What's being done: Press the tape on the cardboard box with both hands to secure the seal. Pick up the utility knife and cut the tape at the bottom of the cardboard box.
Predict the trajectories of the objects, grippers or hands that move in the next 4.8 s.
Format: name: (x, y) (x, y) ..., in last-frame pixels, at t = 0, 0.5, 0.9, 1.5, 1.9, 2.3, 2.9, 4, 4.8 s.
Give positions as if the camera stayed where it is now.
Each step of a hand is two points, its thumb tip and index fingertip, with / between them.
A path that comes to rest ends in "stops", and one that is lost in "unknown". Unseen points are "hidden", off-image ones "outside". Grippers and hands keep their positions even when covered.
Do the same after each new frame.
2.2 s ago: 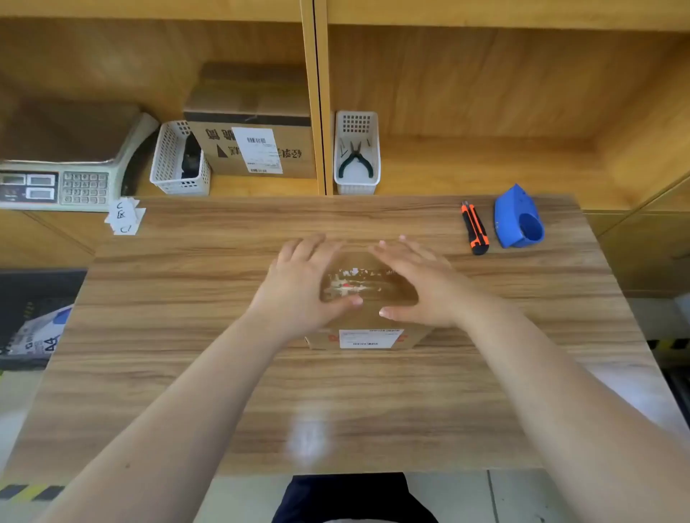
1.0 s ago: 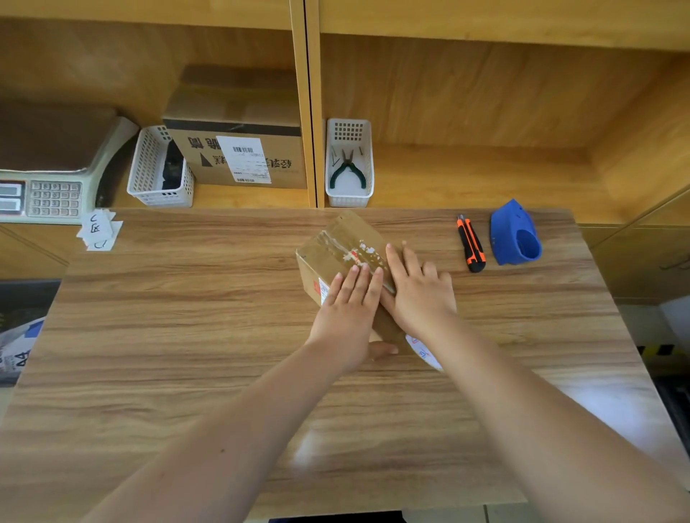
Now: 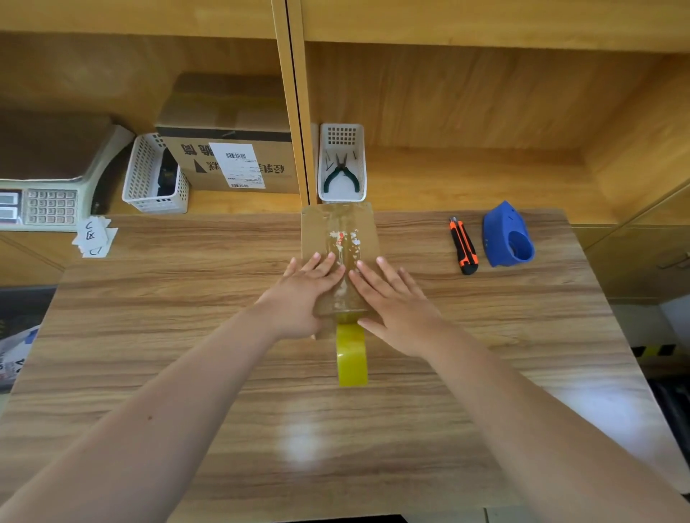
yellowish tape roll: (351, 356) (351, 356) (351, 356) (351, 356) (351, 356) (351, 356) (352, 359) (349, 388) (346, 402)
orange and black utility knife: (464, 246) (464, 246) (464, 246) (464, 240) (449, 251) (428, 269) (428, 307) (421, 343) (412, 361)
left hand: (332, 317)/(343, 257) (346, 297)/(325, 254) (380, 296)/(365, 255) (371, 293)/(358, 272) (359, 291)/(346, 269) (331, 313)/(294, 274) (361, 376)/(359, 384) (354, 392)/(357, 395) (351, 402)/(350, 414)
right hand: (358, 315)/(354, 268) (410, 275)/(419, 244) (434, 267)/(447, 248) (460, 260)/(478, 258) (439, 267)/(456, 267) (413, 291)/(414, 282) (437, 329)/(426, 319) (430, 352)/(424, 353) (406, 364)/(441, 361)

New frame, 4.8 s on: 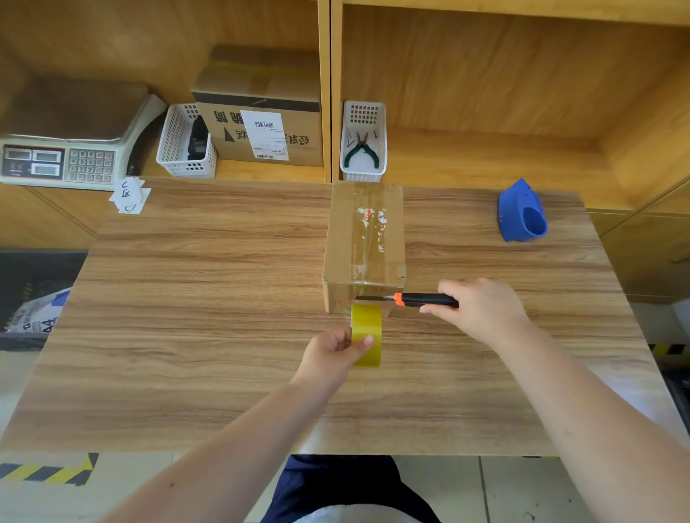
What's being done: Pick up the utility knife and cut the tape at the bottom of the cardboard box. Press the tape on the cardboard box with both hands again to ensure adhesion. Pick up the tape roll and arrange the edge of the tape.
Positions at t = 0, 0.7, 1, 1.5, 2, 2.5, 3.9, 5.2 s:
yellowish tape roll: (365, 335) (362, 344) (349, 345) (340, 349) (341, 349) (341, 349) (341, 349) (352, 341)
orange and black utility knife: (429, 300) (424, 313) (408, 338) (401, 356) (412, 349) stops
left hand: (370, 337)/(369, 347) (367, 346)/(365, 353) (358, 354)/(357, 345) (343, 391)/(347, 383) (343, 282)/(334, 242) (369, 268)/(364, 230) (350, 276)/(370, 226) (357, 366)/(360, 318)
right hand: (422, 306)/(455, 305) (421, 319)/(440, 316) (408, 341)/(411, 336) (406, 356)/(411, 345) (392, 292)/(405, 248) (375, 269)/(375, 237) (382, 294)/(379, 235) (360, 357)/(366, 324)

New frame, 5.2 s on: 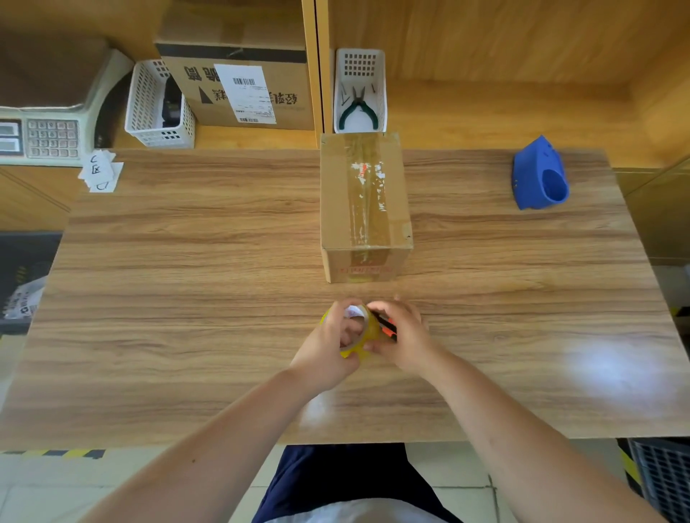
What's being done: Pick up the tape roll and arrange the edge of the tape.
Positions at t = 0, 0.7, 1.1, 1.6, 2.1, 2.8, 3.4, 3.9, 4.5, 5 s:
yellowish tape roll: (351, 329) (364, 319) (367, 308) (361, 276) (361, 270) (362, 285) (357, 274) (369, 280) (371, 269) (374, 275)
left hand: (358, 356)/(360, 304) (373, 341)/(362, 284) (386, 343)/(362, 272) (375, 296)/(352, 237) (376, 248)/(351, 261) (365, 226)/(361, 236) (364, 203)/(367, 226) (369, 208)/(376, 235) (364, 216)/(372, 234) (382, 232)/(357, 197)
right hand: (361, 345)/(367, 308) (369, 289)/(367, 292) (378, 280)/(372, 286) (369, 228)/(363, 239) (377, 174)/(369, 187) (370, 186)/(361, 193) (387, 216)/(385, 193) (384, 233)/(380, 211) (381, 222)/(380, 208) (384, 229)/(381, 224)

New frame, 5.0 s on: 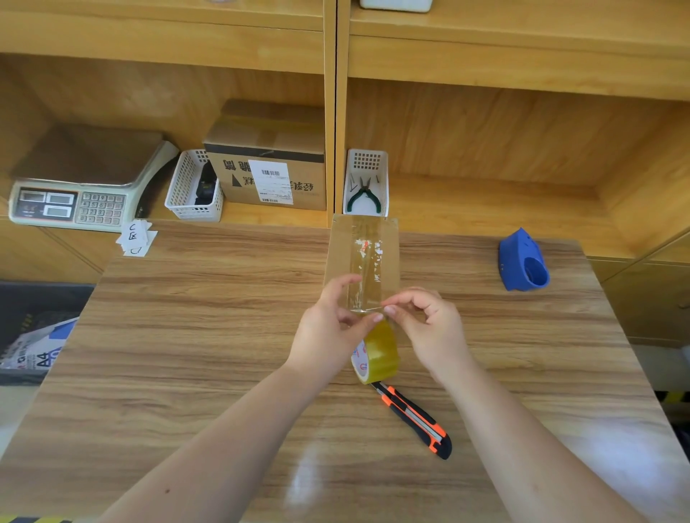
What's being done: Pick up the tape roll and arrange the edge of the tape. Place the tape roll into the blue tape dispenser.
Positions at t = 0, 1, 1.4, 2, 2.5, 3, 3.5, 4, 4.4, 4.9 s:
yellowish tape roll: (374, 352) (365, 328) (361, 315) (365, 307) (363, 311) (357, 305) (359, 293) (400, 279) (482, 272) (570, 258)
left hand: (382, 314)/(362, 283) (388, 333)/(361, 277) (385, 338)/(370, 281) (385, 335)/(355, 253) (383, 349)/(370, 284) (365, 350)/(374, 234) (372, 341)/(361, 223) (400, 323)/(386, 249) (471, 310)/(461, 241) (552, 296)/(529, 238)
right hand: (384, 310)/(382, 307) (374, 291)/(369, 287) (370, 275)/(364, 270) (365, 266)/(363, 266) (369, 279)/(365, 270) (364, 345)/(354, 275) (350, 339)/(373, 261) (385, 325)/(424, 261) (456, 311)/(498, 255) (541, 292)/(577, 243)

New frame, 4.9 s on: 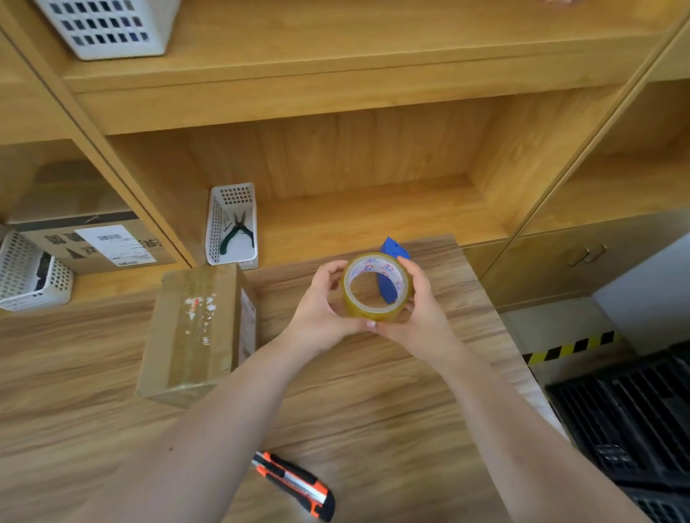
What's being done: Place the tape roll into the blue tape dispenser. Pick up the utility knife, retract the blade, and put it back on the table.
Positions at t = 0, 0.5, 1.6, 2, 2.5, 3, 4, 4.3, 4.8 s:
yellowish tape roll: (376, 287) (411, 275) (448, 266) (441, 273) stops
orange and black utility knife: (292, 484) (292, 484) (292, 484) (292, 484) (292, 484) (292, 484) (292, 484) (292, 484) (284, 466)
left hand: (376, 327)/(350, 268) (418, 305)/(396, 253) (435, 273)/(433, 252) (444, 270)/(430, 253) (412, 259)/(411, 246) (379, 289)/(383, 272) (293, 408)/(298, 395) (263, 433)/(267, 418) (221, 465)/(230, 450)
right hand: (366, 326)/(395, 262) (405, 304)/(433, 251) (444, 282)/(470, 253) (439, 288)/(463, 260) (433, 282)/(450, 256) (415, 300)/(422, 273) (322, 414)/(328, 381) (295, 447)/(302, 412) (274, 481)/(285, 450)

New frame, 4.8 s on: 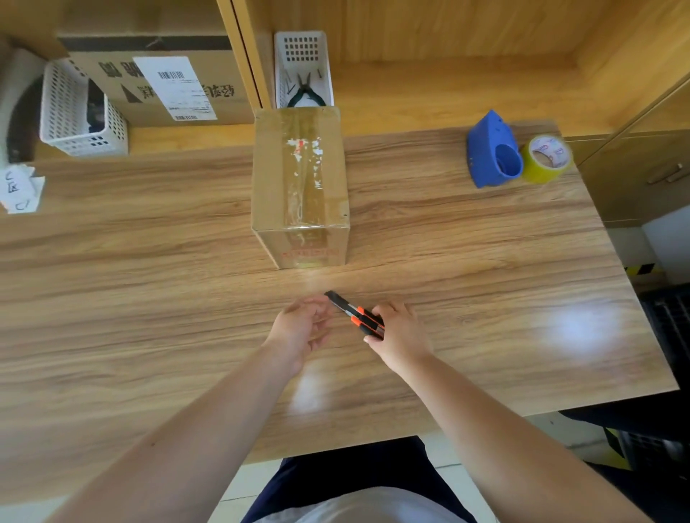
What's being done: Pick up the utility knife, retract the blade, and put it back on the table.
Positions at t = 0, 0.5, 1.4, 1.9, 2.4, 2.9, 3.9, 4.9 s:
orange and black utility knife: (373, 325) (383, 330) (414, 298) (434, 279) (457, 238) (466, 186) (457, 160) (451, 164)
left hand: (323, 312)/(332, 301) (361, 315)/(365, 316) (396, 258)/(410, 267) (412, 237)/(430, 247) (432, 200)/(450, 204) (442, 155)/(448, 159) (438, 131)/(434, 147) (438, 150)/(434, 156)
right hand: (365, 335)/(373, 312) (368, 336)/(374, 319) (403, 260)/(394, 294) (423, 256)/(412, 270) (450, 244)/(429, 234) (465, 200)/(466, 193) (465, 178)/(463, 180) (456, 185)/(460, 181)

